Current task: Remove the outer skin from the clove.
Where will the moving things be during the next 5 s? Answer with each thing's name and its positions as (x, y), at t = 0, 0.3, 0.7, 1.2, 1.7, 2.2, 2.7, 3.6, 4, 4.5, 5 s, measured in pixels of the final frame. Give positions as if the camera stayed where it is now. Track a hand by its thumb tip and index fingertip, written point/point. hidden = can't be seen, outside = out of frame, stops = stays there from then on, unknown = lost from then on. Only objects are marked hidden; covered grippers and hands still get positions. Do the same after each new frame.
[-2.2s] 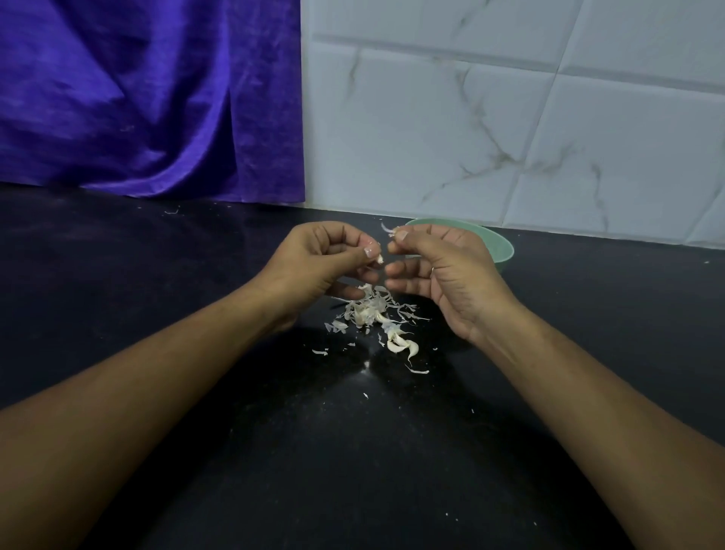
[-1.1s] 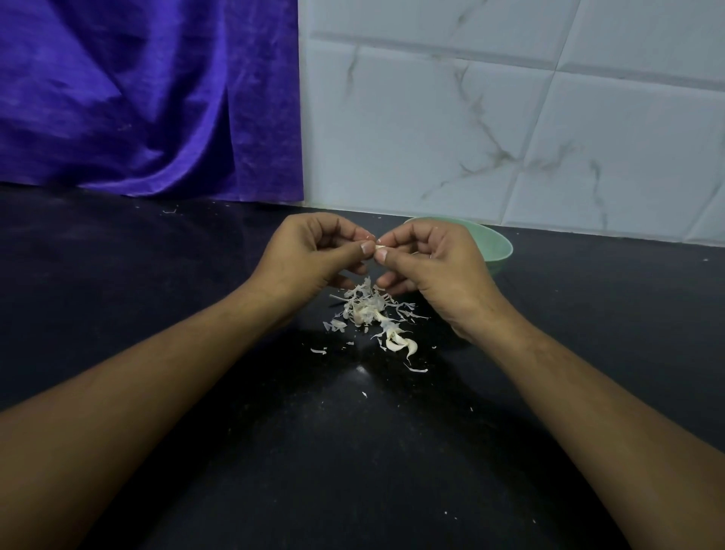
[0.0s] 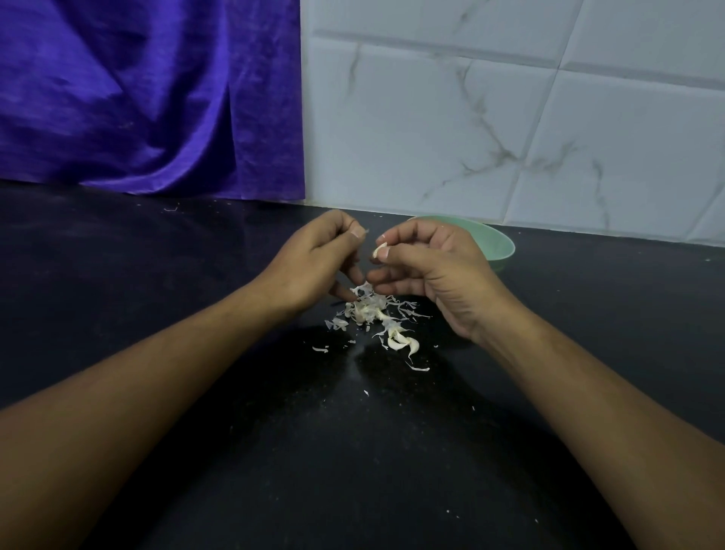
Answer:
left hand: (359, 232)/(360, 248) (351, 234)/(346, 264) (355, 251)/(366, 254) (357, 249)/(374, 246) (375, 252)/(371, 251) (371, 253)/(371, 255) (364, 254)/(364, 261) (365, 251)/(352, 250) (376, 246)/(369, 252) (368, 248)/(373, 250) (363, 252)/(364, 261)

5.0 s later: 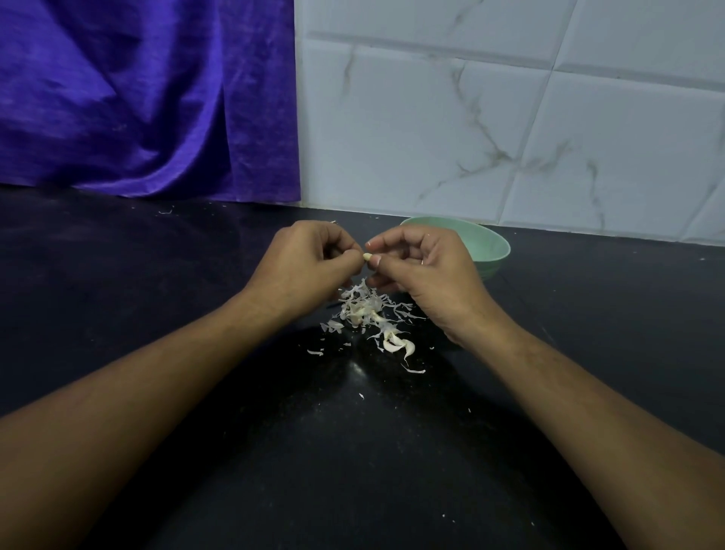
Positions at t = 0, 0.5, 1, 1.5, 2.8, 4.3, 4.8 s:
small garlic clove: (367, 256) (373, 251) (389, 231) (379, 237) hidden hidden hidden
garlic clove with papery skin: hidden hidden hidden hidden hidden (370, 310) (376, 281)
left hand: (358, 254)/(359, 263) (359, 253)/(357, 268) (352, 246)/(354, 264) (339, 245)/(359, 252) (360, 257)/(360, 256) (350, 243)/(359, 240) (361, 257)/(367, 255)
right hand: (374, 260)/(370, 251) (370, 257)/(371, 250) (391, 237)/(384, 231) (384, 243)/(374, 232) (397, 230)/(390, 224) (366, 325)/(362, 311) (377, 285)/(372, 286)

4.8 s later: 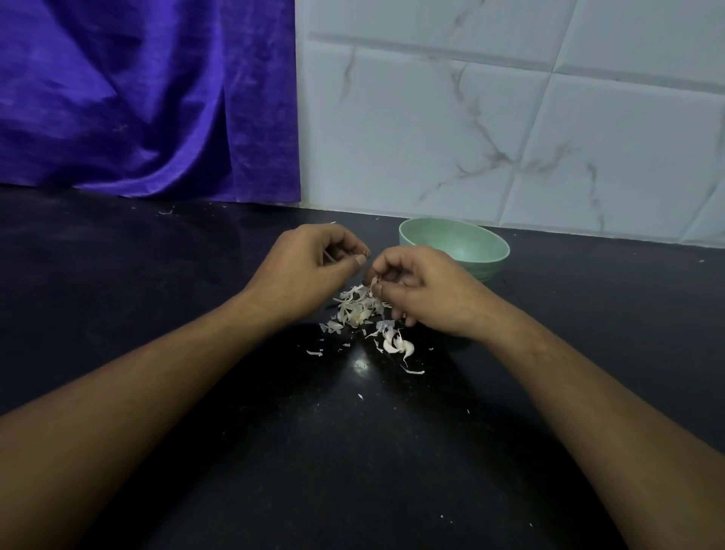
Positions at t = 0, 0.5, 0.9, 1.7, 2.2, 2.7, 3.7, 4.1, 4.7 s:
garlic clove with papery skin: (375, 282) (375, 272) (365, 270) (367, 268) (371, 265) (369, 267) (369, 263) (370, 269) (375, 268)
left hand: (361, 258)/(366, 256) (376, 285)/(375, 265) (368, 276)/(366, 267) (367, 265)/(356, 273) (365, 259)/(365, 270) (364, 260)/(363, 272) (371, 266)/(368, 260) (372, 274)/(369, 269) (369, 270)/(372, 265)
right hand: (377, 286)/(371, 287) (374, 275)/(378, 272) (380, 273)/(381, 270) (371, 281)/(368, 273) (375, 271)/(371, 268) (375, 273)/(372, 270) (382, 268)/(378, 272) (381, 275)/(378, 276) (382, 268)/(381, 276)

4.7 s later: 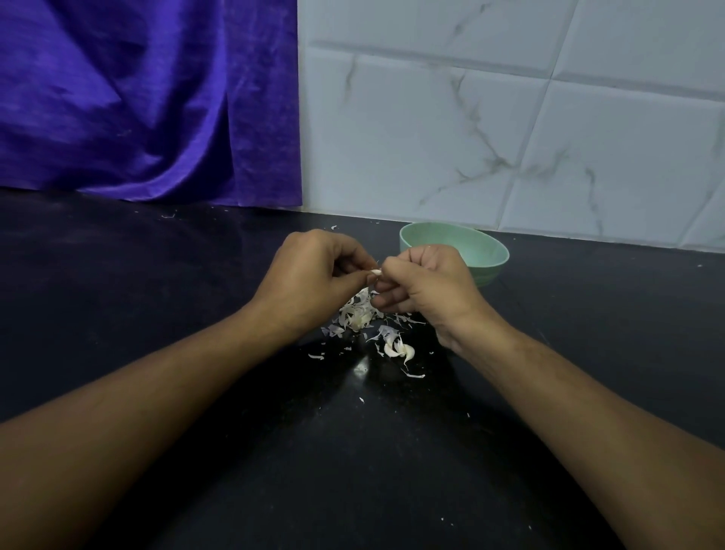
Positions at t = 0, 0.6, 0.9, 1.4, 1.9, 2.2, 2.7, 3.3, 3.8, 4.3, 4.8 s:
garlic clove with papery skin: (376, 272) (375, 252) (372, 245) (367, 247) (371, 254) (371, 255) (377, 259) (356, 239) (361, 244) (362, 245) (372, 249)
left hand: (370, 275)/(373, 269) (367, 261)/(377, 244) (372, 254)/(371, 246) (364, 249)/(364, 245) (372, 259)/(372, 251) (370, 258)/(372, 251) (376, 262)/(377, 255) (351, 233)/(349, 230) (354, 238)/(353, 235) (357, 240)/(354, 236) (365, 247)/(355, 248)
right hand: (383, 272)/(382, 280) (379, 261)/(370, 266) (380, 271)/(372, 272) (381, 268)/(386, 272) (379, 257)/(379, 259) (379, 257)/(375, 261) (378, 263)/(382, 270) (377, 260)/(375, 267) (405, 262)/(382, 268) (389, 237)/(382, 257) (373, 256)/(377, 257)

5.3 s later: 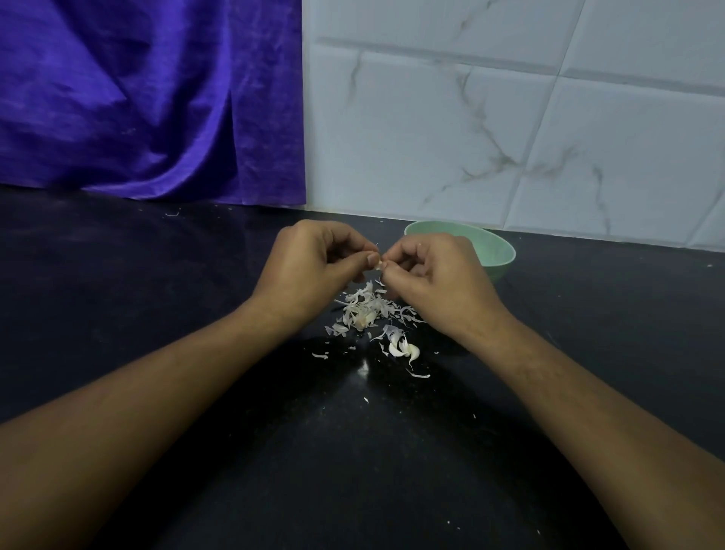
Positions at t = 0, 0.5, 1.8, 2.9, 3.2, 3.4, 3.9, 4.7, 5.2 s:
garlic clove with papery skin: (379, 262) (383, 262) (380, 264) (385, 247) (385, 250) (383, 252) (382, 242) (363, 224) (367, 230)
left hand: (373, 258)/(372, 255) (377, 260)/(380, 256) (375, 255)/(374, 249) (374, 247)/(376, 243) (374, 252)/(379, 243) (380, 259)/(385, 239) (382, 252)/(382, 242) (363, 231)/(364, 226) (365, 236)/(370, 226)
right hand: (386, 266)/(381, 275) (381, 267)/(390, 279) (385, 263)/(380, 271) (386, 252)/(381, 254) (385, 257)/(381, 261) (386, 260)/(378, 263) (386, 257)/(379, 255) (383, 259)/(385, 261) (384, 255)/(401, 263)

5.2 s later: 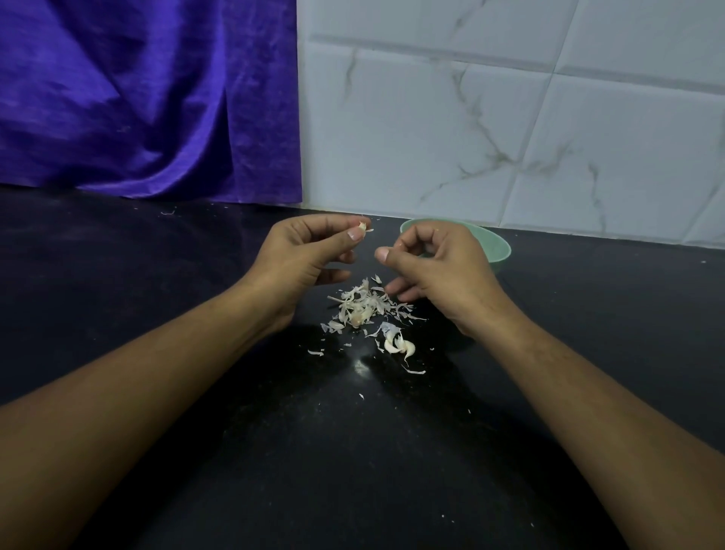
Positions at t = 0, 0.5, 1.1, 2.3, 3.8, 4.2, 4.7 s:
garlic clove with papery skin: (362, 227) (368, 232) (379, 239) (377, 238) (366, 230) stops
left hand: (360, 233)/(365, 223) (364, 239)/(367, 231) (375, 247)/(374, 240) (372, 244)/(371, 244) (365, 235)/(370, 225) (364, 233)/(373, 223) (360, 229)/(368, 223)
right hand: (379, 252)/(396, 260) (390, 226)/(390, 254) (382, 252)/(381, 252) (378, 246)/(378, 245) (385, 255)/(380, 262) (379, 260)/(393, 256) (381, 249)/(383, 256)

